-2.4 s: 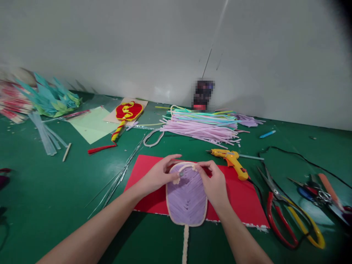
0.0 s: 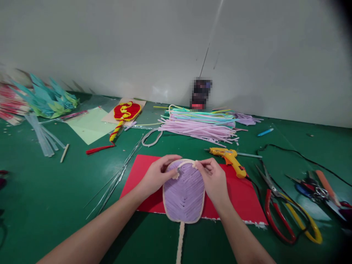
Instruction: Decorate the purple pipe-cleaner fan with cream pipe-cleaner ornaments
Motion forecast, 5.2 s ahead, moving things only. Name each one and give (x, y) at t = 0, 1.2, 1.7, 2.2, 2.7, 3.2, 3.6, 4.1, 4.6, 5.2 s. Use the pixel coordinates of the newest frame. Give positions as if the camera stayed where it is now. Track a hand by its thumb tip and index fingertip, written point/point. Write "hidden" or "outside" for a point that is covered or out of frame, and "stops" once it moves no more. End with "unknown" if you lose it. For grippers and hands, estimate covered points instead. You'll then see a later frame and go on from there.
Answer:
cream pipe-cleaner ornament: (185, 163) (186, 159) (187, 159) (189, 158) (190, 156) (189, 156) (189, 157) (188, 160) stops
left hand: (179, 171)/(181, 158) (178, 169)/(177, 166) (177, 169)/(176, 167) (179, 166)/(176, 166) (181, 163)/(176, 165) (179, 163)/(174, 164) (179, 164)/(177, 157) (179, 167)/(178, 167) (175, 169)/(179, 169) (175, 171)/(180, 169)
right hand: (198, 162)/(200, 165) (200, 163)/(202, 164) (200, 162)/(201, 163) (202, 161)/(204, 163) (204, 161)/(205, 162) (202, 162)/(204, 162) (202, 160)/(204, 159) (199, 161)/(199, 161) (199, 163)/(197, 163) (198, 169)/(196, 164)

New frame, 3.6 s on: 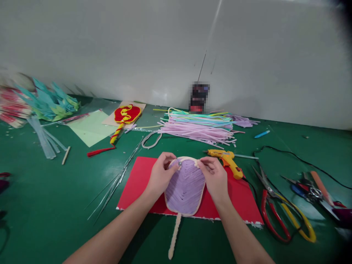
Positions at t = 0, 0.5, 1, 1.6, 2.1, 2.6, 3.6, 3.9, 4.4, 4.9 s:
purple pipe-cleaner fan: (185, 189) (187, 191) (186, 192) (185, 193) (184, 193) (186, 193) (188, 191) (188, 191) (189, 194) (192, 194)
left hand: (178, 165)/(176, 159) (178, 168)/(177, 168) (174, 171)/(178, 170) (174, 172)/(179, 170) (175, 185)/(181, 172) (170, 199)/(181, 170) (179, 168)/(182, 168) (178, 169)/(179, 164) (181, 172)/(180, 167) (185, 172)/(182, 166)
right hand: (200, 162)/(202, 161) (197, 163)/(198, 163) (197, 165)/(195, 164) (196, 170)/(194, 166) (190, 183)/(195, 167) (192, 180)/(194, 165) (197, 176)/(194, 164) (200, 169)/(195, 165) (201, 170)/(197, 166) (207, 167)/(205, 164)

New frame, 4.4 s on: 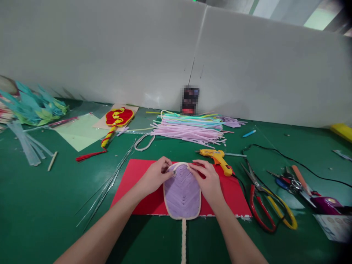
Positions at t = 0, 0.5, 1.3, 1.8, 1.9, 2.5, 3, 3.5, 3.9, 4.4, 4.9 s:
right hand: (193, 169)/(189, 165) (199, 166)/(197, 163) (197, 163)/(197, 164) (198, 164)/(199, 164) (199, 164)/(200, 163) (193, 168)/(197, 164) (195, 166)/(196, 163) (195, 166)/(195, 162) (196, 166)/(198, 161) (195, 166)/(198, 163) (192, 167)/(194, 164)

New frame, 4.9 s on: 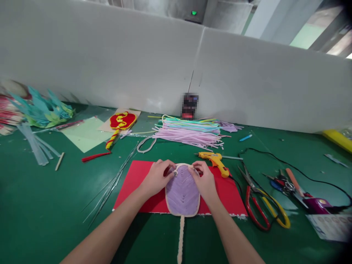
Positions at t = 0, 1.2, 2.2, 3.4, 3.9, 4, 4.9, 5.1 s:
cream pipe-cleaner ornament: (183, 165) (180, 168) (184, 167) (189, 170) (189, 168) stops
left hand: (175, 173)/(176, 170) (171, 177)/(173, 175) (178, 174)/(186, 171) (188, 171)/(190, 171) (187, 169)/(188, 170) (187, 169)/(189, 170) stops
right hand: (191, 168)/(193, 166) (189, 170)/(188, 168) (190, 171)/(189, 169) (217, 160)/(219, 163) (214, 173)/(221, 168) (216, 174)/(221, 169) (217, 175)/(217, 172) (217, 175)/(217, 172)

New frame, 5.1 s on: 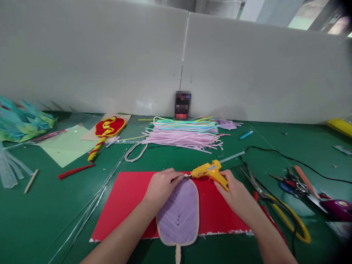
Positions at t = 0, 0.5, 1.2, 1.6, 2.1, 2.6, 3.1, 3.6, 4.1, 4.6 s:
cream pipe-cleaner ornament: (185, 175) (186, 176) (185, 178) (185, 178) (185, 177) (184, 176) (184, 176) (174, 176) (174, 176) (181, 176)
yellow hot glue gun: (212, 171) (213, 171) (213, 171) (217, 170) (217, 170) (218, 169) stops
left hand: (182, 176)/(186, 175) (182, 176)/(186, 176) (183, 179)/(186, 179) (182, 178)/(186, 179) (182, 180)/(186, 178) (182, 178)/(185, 176) (179, 173)/(183, 176) (164, 160)/(169, 164) (164, 162)/(170, 167) (182, 203)/(180, 175)
right hand: (218, 182)/(217, 178) (219, 182)/(217, 177) (218, 182)/(218, 177) (219, 183)/(223, 177) (219, 182)/(223, 177) (218, 180)/(224, 177) (221, 177)/(227, 174) (212, 177)/(209, 175) (196, 184)/(191, 173) (192, 183)/(185, 173)

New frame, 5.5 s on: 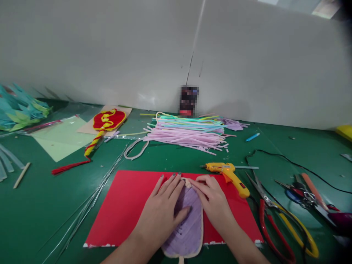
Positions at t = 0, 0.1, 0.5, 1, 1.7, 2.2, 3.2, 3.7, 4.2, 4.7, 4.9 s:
cream pipe-cleaner ornament: (186, 180) (185, 180) (186, 180) (186, 181) (177, 178) (178, 179) (177, 179) (177, 180) stops
left hand: (187, 208)/(187, 182) (187, 208)/(189, 184) (186, 208)/(190, 184) (186, 208)/(187, 180) (161, 180)/(165, 167) (167, 179)/(166, 184) (165, 179)/(165, 185) (167, 185)/(166, 188) (169, 190)/(166, 194) (167, 192)/(167, 189) (167, 191)/(168, 185)
right hand: (196, 187)/(188, 179) (196, 188)/(188, 180) (199, 187)/(192, 182) (201, 186)/(194, 179) (194, 194)/(187, 184) (195, 193)/(188, 183) (194, 194)/(187, 183) (195, 194)/(187, 184) (196, 193)/(188, 183) (200, 189)/(193, 180) (230, 177)/(229, 169)

